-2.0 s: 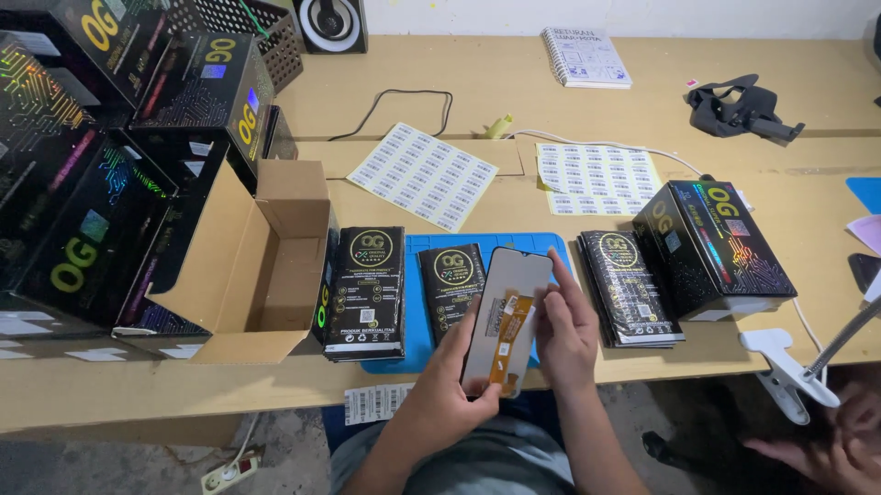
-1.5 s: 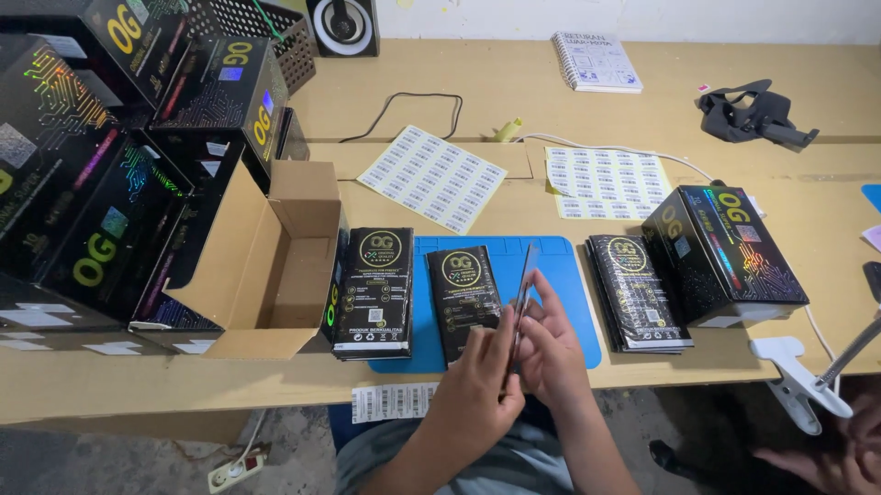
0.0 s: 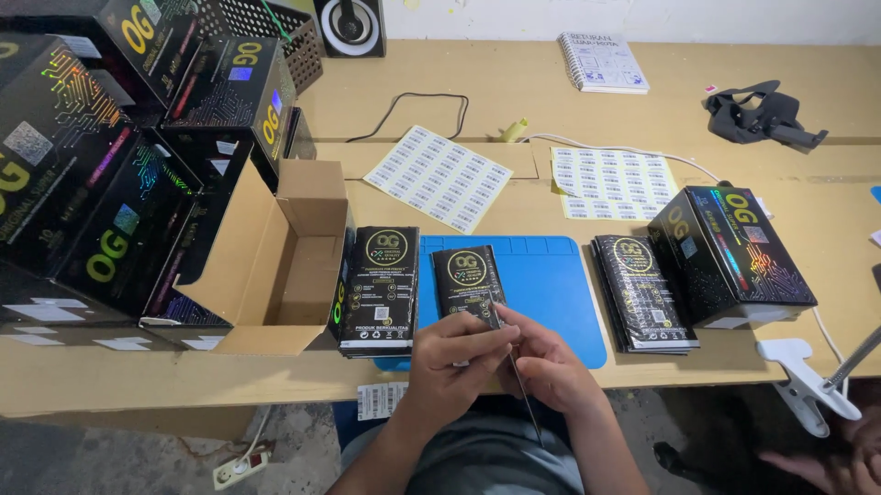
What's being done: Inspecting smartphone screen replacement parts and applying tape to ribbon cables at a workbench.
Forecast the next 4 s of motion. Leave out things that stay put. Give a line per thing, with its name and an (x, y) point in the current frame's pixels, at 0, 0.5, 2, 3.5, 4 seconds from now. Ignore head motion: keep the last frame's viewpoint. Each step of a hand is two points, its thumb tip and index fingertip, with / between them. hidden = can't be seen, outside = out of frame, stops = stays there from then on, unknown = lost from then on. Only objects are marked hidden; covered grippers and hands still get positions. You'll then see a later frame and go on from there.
phone screen with orange ribbon cable: (519, 378) (517, 380) (541, 315) (484, 326) (503, 317)
left hand: (506, 346)/(514, 333) (501, 344)/(505, 312) (509, 377)/(523, 363) (427, 370)/(436, 369) (461, 374)/(467, 378)
right hand: (515, 361)/(494, 308) (512, 362)/(490, 310) (552, 317)/(555, 278) (555, 310)/(554, 303) (562, 304)/(565, 299)

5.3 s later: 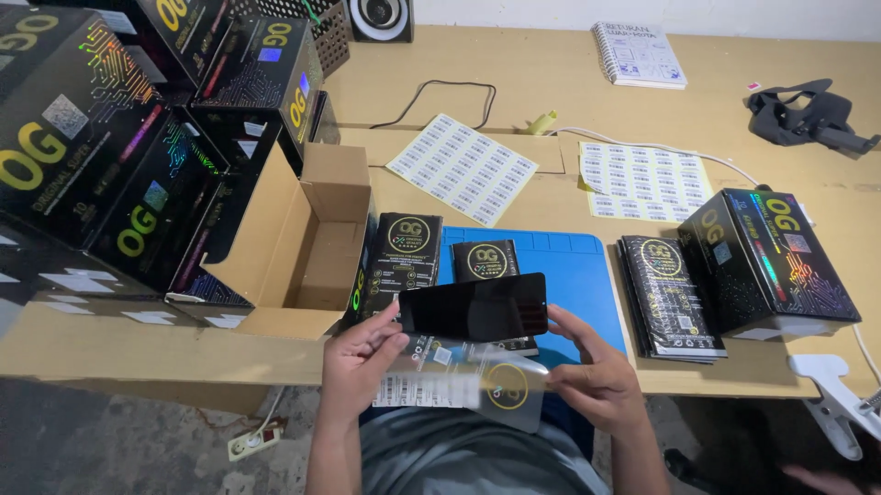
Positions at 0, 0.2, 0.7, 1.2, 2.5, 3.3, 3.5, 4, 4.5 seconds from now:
phone screen with orange ribbon cable: (474, 308) (474, 312) (479, 318) (483, 318) (484, 353) (486, 353) (487, 357) (489, 358) (495, 364)
left hand: (405, 342)/(396, 305) (405, 345)/(397, 306) (409, 345)/(405, 309) (411, 346)/(405, 309) (416, 375)/(426, 324) (420, 353)/(435, 332) (416, 349)/(435, 333) (420, 353)/(438, 337) (426, 353)/(441, 341)
right hand: (556, 377)/(542, 378) (555, 375)/(544, 373) (561, 371)/(553, 368) (566, 368)/(558, 366) (570, 358)/(562, 350) (572, 361)/(562, 360) (569, 363)/(561, 362) (571, 360)/(563, 360) (577, 350)/(568, 350)

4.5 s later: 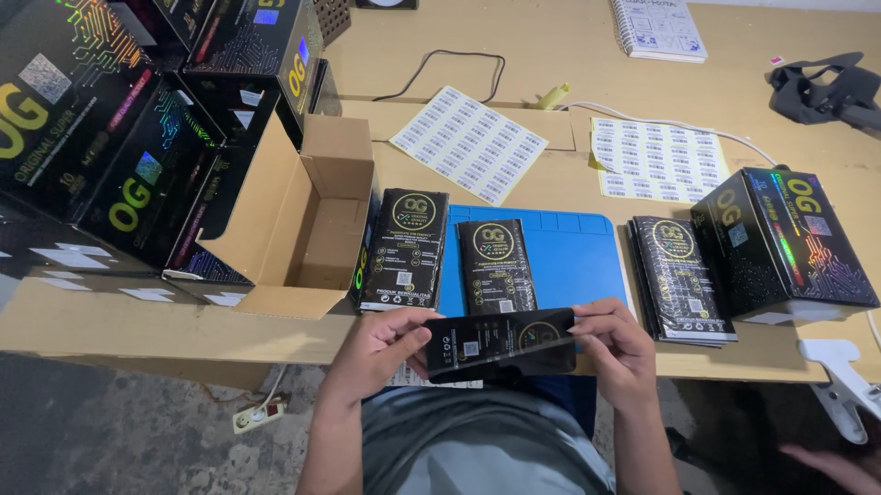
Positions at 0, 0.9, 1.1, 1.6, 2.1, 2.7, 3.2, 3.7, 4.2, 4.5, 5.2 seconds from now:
phone screen with orange ribbon cable: (500, 345) (502, 354) (500, 360) (494, 348) (477, 303) (470, 289) (448, 268) (522, 264) (541, 266) (544, 272) (531, 262)
left hand: (430, 333)/(445, 321) (432, 343)/(444, 331) (431, 346)/(444, 331) (427, 339)/(439, 327) (416, 334)/(417, 317) (413, 332)/(410, 314) (412, 330)/(399, 309) (482, 331)/(473, 310) (507, 304)/(513, 281) (500, 300)/(508, 310) (507, 333)/(493, 267)
right hand: (584, 332)/(576, 332) (584, 308)/(578, 310) (584, 309)/(577, 314) (597, 364)/(586, 365) (538, 397)/(525, 350) (493, 357)/(491, 278) (501, 324)/(484, 297) (507, 329)/(507, 288) (513, 332)/(515, 294) (514, 331)/(515, 293) (515, 327)/(512, 287)

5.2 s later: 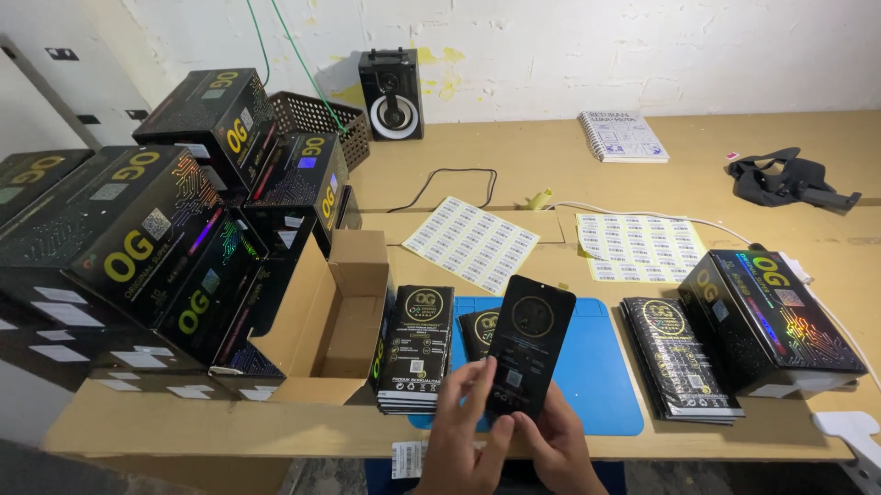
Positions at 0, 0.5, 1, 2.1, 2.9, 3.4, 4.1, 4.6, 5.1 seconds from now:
phone screen with orange ribbon cable: (526, 349) (453, 372) (412, 375) (421, 375) (417, 378) (425, 384) (411, 376) (411, 390) (500, 396)
left hand: (506, 416)/(491, 356) (436, 411)/(461, 381) (412, 437)/(407, 368) (417, 433)/(413, 374) (421, 429)/(425, 381) (422, 436)/(425, 383) (415, 435)/(406, 371) (411, 442)/(413, 389) (480, 457)/(492, 394)
right hand: (519, 412)/(514, 374) (498, 463)/(493, 414) outside/(501, 470) (411, 357)/(440, 368) (417, 360)/(465, 342) (413, 364)/(455, 274) (478, 419)/(477, 405) outside (604, 490)/(544, 430)

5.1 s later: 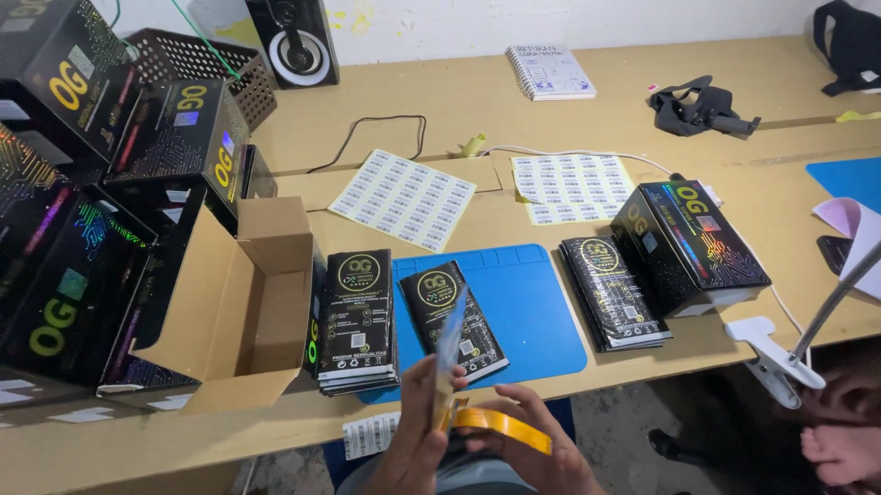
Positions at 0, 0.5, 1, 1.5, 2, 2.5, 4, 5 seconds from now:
phone screen with orange ribbon cable: (449, 364) (554, 348) (578, 311) (590, 314) (600, 317) (597, 319) (567, 340) (555, 354)
black OG bubble sleeve: (456, 323) (456, 323) (449, 320) (468, 331) (488, 343) (469, 376) (514, 399) (524, 387)
left hand: (433, 433)/(440, 363) (536, 408)/(531, 349) (533, 399)/(507, 335) (515, 400)/(504, 399) (521, 383)/(489, 318) (488, 429)/(460, 332) (523, 451)/(502, 351) (534, 440)/(504, 347)
right hand: (559, 441)/(497, 389) (529, 399)/(522, 372) (568, 345)/(558, 326) (582, 347)/(579, 319) (590, 351)/(588, 318) (593, 355)/(589, 318) (583, 364)/(562, 353) (597, 408)/(580, 337)

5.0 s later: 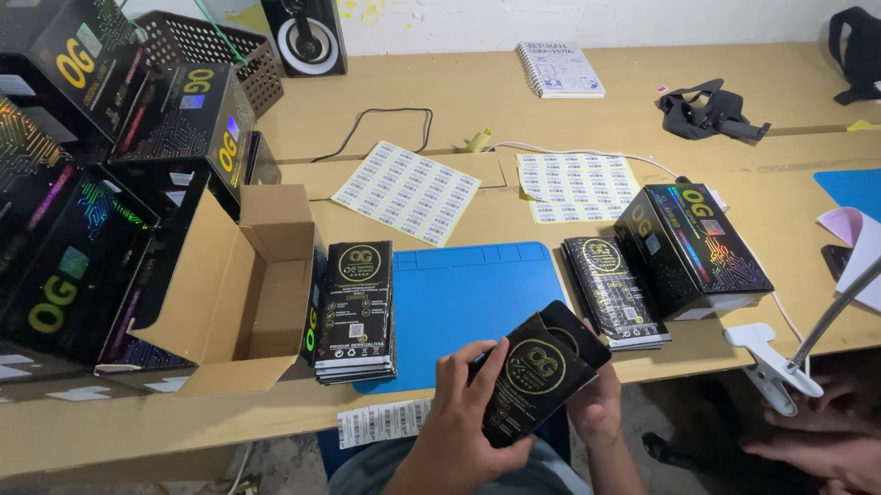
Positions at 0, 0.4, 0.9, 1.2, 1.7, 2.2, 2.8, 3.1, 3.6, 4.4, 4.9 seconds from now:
black OG bubble sleeve: (523, 382) (525, 378) (493, 354) (545, 315) (632, 288) (624, 286) (620, 288) stops
black OG bubble sleeve: (357, 307) (357, 307) (357, 307) (357, 307) (357, 307) (357, 307) (357, 307) (357, 307) (357, 307) (370, 356) (431, 357)
left hand: (531, 435)/(505, 341) (534, 435)/(505, 337) (532, 394)/(465, 311) (558, 387)/(516, 311) (638, 386)/(628, 315) (625, 387)/(628, 332) (622, 389)/(634, 347) (552, 425)/(560, 392) (370, 388)/(370, 348) (318, 427)/(318, 424) (376, 398)/(378, 397)
right hand: (596, 407)/(581, 335) (578, 420)/(573, 331) (503, 475)/(514, 396) (590, 388)/(605, 347) (681, 336)/(675, 315) (645, 331)/(654, 312) (645, 333)/(655, 313) (645, 365)/(645, 351) (509, 368)/(506, 357) (417, 339)/(412, 322) (511, 343)/(510, 342)

